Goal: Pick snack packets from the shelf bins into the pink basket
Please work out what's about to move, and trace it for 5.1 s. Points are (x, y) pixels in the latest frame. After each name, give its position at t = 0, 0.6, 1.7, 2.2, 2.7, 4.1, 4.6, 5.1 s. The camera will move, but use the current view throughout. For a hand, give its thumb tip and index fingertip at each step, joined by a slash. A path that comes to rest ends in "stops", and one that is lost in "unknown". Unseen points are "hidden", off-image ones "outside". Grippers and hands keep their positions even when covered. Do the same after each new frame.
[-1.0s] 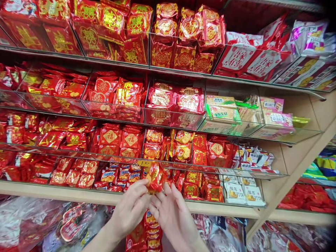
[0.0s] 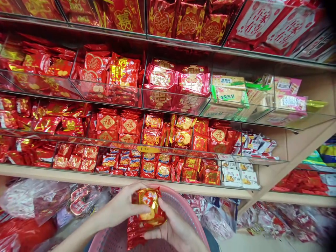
gold and red cracker packets: (149, 205) (142, 210) outside outside (165, 245) (155, 238) (156, 242) (171, 232)
left hand: (150, 210)/(154, 192) (128, 208)/(129, 202) outside (166, 248)/outside (163, 243)/(156, 247) (155, 246)/(153, 247) (155, 248)/(153, 247) (172, 241)/(172, 236)
right hand: (158, 199)/(145, 202) (156, 214)/(153, 203) outside (172, 245)/(172, 242) (170, 242)/(174, 235) (161, 236)/(162, 228) (160, 238)/(163, 235) unknown

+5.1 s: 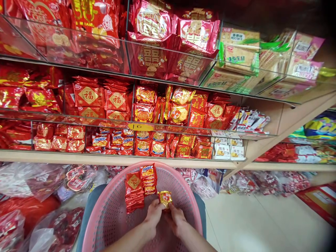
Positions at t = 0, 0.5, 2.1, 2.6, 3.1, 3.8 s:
gold and red cracker packets: (165, 199) (164, 190) (163, 190) (162, 191) (162, 189) (162, 186)
left hand: (166, 205)/(165, 201) (163, 200)/(163, 194) (159, 201)/(159, 195) (158, 201)/(156, 196) (159, 200)/(158, 195) (161, 199)/(158, 193)

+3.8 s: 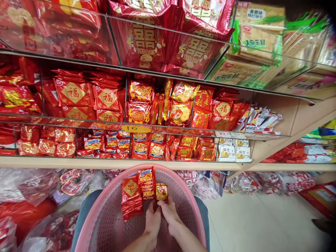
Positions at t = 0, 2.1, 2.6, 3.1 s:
gold and red cracker packet stack: (180, 113) (180, 113) (179, 115) (188, 123)
right hand: (160, 203)/(161, 192) (181, 118)/(174, 101) (184, 119)/(179, 109) (190, 129)/(192, 108)

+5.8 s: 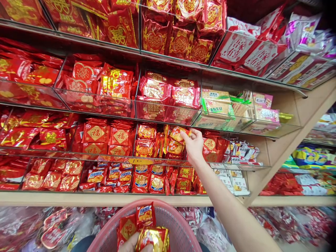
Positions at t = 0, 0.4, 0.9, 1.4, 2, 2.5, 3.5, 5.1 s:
gold and red cracker packet stack: hidden hidden (145, 241) outside outside outside hidden hidden
gold and red cracker packet: (180, 134) (191, 150) (157, 243) outside outside outside (165, 235) (164, 234)
right hand: (182, 131)/(190, 129) (197, 150)/(201, 145) (163, 236)/(163, 226) outside/(166, 251) outside outside (167, 234)/(168, 235) (167, 227)/(164, 230)

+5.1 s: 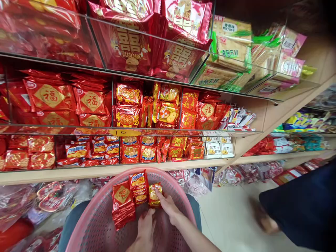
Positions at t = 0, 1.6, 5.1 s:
gold and red cracker packet: (155, 194) (154, 195) (145, 208)
left hand: (153, 209)/(152, 208) (158, 203)/(157, 203) (153, 175)/(160, 162)
right hand: (157, 189)/(155, 191) (160, 188)/(155, 183) (149, 86)/(154, 99)

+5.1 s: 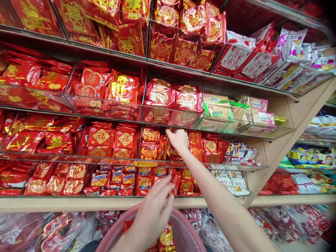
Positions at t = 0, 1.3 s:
left hand: (175, 201)/(179, 190) (171, 161)/(173, 149)

